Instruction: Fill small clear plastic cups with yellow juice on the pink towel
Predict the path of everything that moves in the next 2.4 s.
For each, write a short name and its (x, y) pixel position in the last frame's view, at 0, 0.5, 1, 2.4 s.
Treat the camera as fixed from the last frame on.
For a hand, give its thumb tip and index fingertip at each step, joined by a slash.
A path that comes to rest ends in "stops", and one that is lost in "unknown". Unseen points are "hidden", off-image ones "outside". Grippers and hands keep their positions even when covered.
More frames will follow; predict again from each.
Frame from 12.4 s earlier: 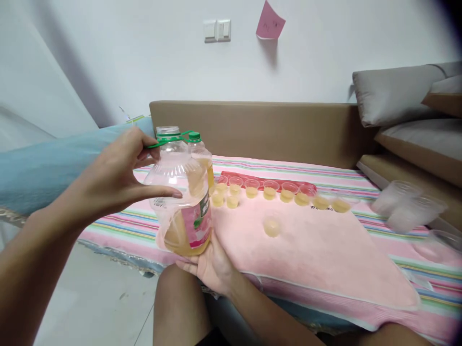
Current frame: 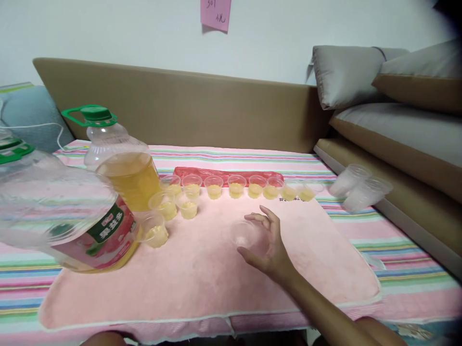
right hand: (239, 247)/(260, 210) (289, 223)/(275, 226) (259, 251)/(263, 224) (249, 248)/(252, 225)

